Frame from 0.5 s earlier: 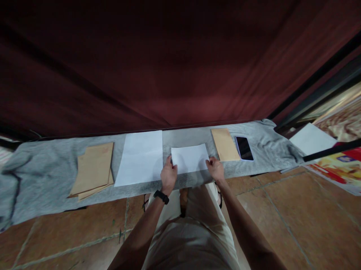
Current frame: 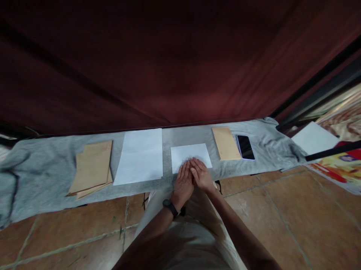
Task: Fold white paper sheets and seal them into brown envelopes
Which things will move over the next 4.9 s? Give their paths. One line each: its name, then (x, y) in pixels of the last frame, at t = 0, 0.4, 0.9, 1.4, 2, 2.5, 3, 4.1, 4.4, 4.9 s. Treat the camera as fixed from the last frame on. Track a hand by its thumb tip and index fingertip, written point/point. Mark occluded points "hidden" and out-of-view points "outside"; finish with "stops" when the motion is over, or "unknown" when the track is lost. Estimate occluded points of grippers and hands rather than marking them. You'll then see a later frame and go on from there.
left hand: (192, 177)/(192, 164) (190, 179)/(189, 165) (188, 182)/(183, 168) (192, 185)/(189, 170) (192, 185)/(189, 171) (190, 182)/(185, 171) (188, 179)/(184, 169) (185, 162)/(180, 152) (182, 163)/(177, 153) (190, 161)/(189, 149)
right hand: (194, 170)/(191, 161) (192, 175)/(191, 164) (203, 176)/(203, 164) (203, 176)/(202, 165) (191, 167)/(189, 159) (182, 169)/(178, 163) (180, 161)/(178, 153) (195, 160)/(195, 151) (199, 161)/(200, 151) (191, 158)/(191, 149)

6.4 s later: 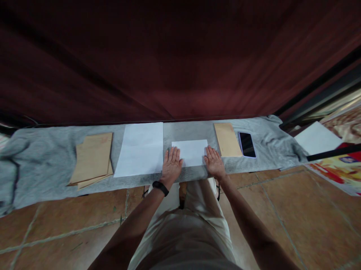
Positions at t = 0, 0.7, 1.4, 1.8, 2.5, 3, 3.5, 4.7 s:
left hand: (182, 160)/(179, 150) (187, 165)/(188, 155) (184, 166)/(182, 156) (188, 169)/(186, 158) (191, 170)/(196, 162) (188, 170)/(192, 167) (186, 171)/(191, 168) (181, 158)/(181, 154)
right hand: (205, 158)/(207, 149) (199, 163)/(199, 154) (208, 155)/(207, 155) (208, 156)/(210, 158) (202, 168)/(201, 167) (212, 165)/(212, 163) (210, 164)/(209, 159) (206, 157)/(205, 158)

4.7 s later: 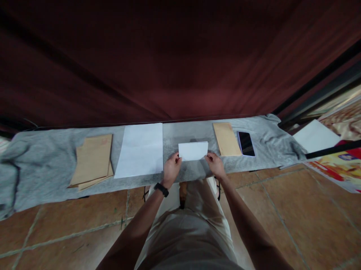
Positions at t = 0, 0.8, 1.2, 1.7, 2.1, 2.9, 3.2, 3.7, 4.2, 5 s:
left hand: (181, 159)/(181, 154) (180, 157)/(179, 151) (180, 157)/(179, 151) (180, 157)/(179, 152) (180, 157)/(179, 151) (192, 169)/(192, 159) (190, 170)/(191, 159) (188, 171)/(185, 159) (188, 170)/(184, 158) (190, 172)/(187, 162)
right hand: (206, 157)/(205, 158) (206, 156)/(205, 152) (206, 156)/(205, 153) (205, 157)/(205, 152) (205, 157)/(205, 152) (190, 162)/(189, 155) (189, 167)/(188, 157) (195, 168)/(196, 157) (200, 169)/(201, 157) (182, 159)/(180, 151)

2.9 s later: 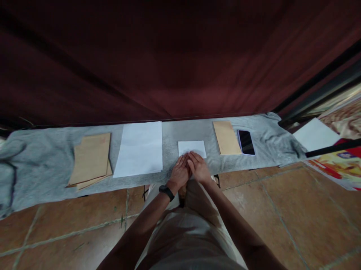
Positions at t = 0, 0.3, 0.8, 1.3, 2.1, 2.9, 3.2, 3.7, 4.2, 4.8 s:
left hand: (192, 167)/(193, 158) (190, 168)/(192, 158) (188, 170)/(185, 158) (188, 169)/(184, 157) (190, 170)/(187, 160) (190, 170)/(188, 159) (191, 170)/(189, 159) (190, 170)/(189, 159) (190, 170)/(189, 159) (199, 166)/(197, 155)
right hand: (190, 161)/(189, 154) (189, 166)/(188, 156) (195, 167)/(196, 156) (200, 168)/(201, 156) (182, 158)/(180, 150) (188, 158)/(186, 149) (196, 153)/(195, 145) (203, 154)/(202, 145) (202, 164)/(200, 154) (201, 164)/(201, 153)

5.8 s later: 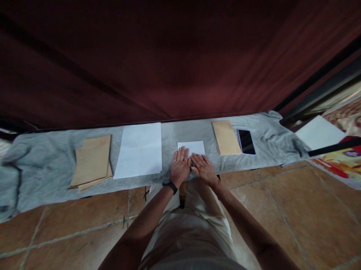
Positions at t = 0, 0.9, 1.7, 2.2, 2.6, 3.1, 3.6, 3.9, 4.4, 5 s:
left hand: (188, 160)/(187, 149) (193, 163)/(195, 153) (193, 163)/(195, 155) (194, 164)/(195, 155) (194, 164)/(195, 155) (193, 163)/(193, 154) (192, 158)/(190, 148) (189, 154)/(186, 144) (193, 161)/(190, 151) (194, 154)/(194, 144)
right hand: (192, 168)/(190, 158) (201, 158)/(200, 149) (197, 157)/(194, 149) (197, 154)/(195, 146) (199, 149)/(198, 141) (198, 156)/(196, 148) (200, 155)/(199, 147) (200, 155)/(199, 146) (204, 151)/(204, 146) (203, 145)/(199, 149)

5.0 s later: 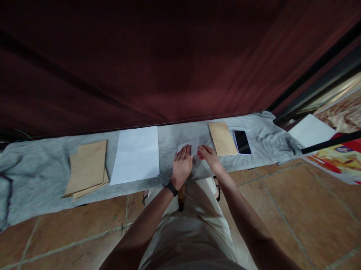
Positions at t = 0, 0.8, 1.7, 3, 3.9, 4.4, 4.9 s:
folded white paper sheet: (188, 149) (182, 153) stops
left hand: (191, 156)/(191, 147) (186, 159)/(186, 161) (183, 169)/(182, 157) (185, 169)/(182, 159) (187, 173)/(185, 161) stops
right hand: (200, 147)/(196, 151) (199, 159)/(195, 154) (180, 169)/(181, 158) (193, 163)/(193, 153) (189, 169)/(189, 158) (192, 169)/(192, 158) (188, 167)/(186, 158)

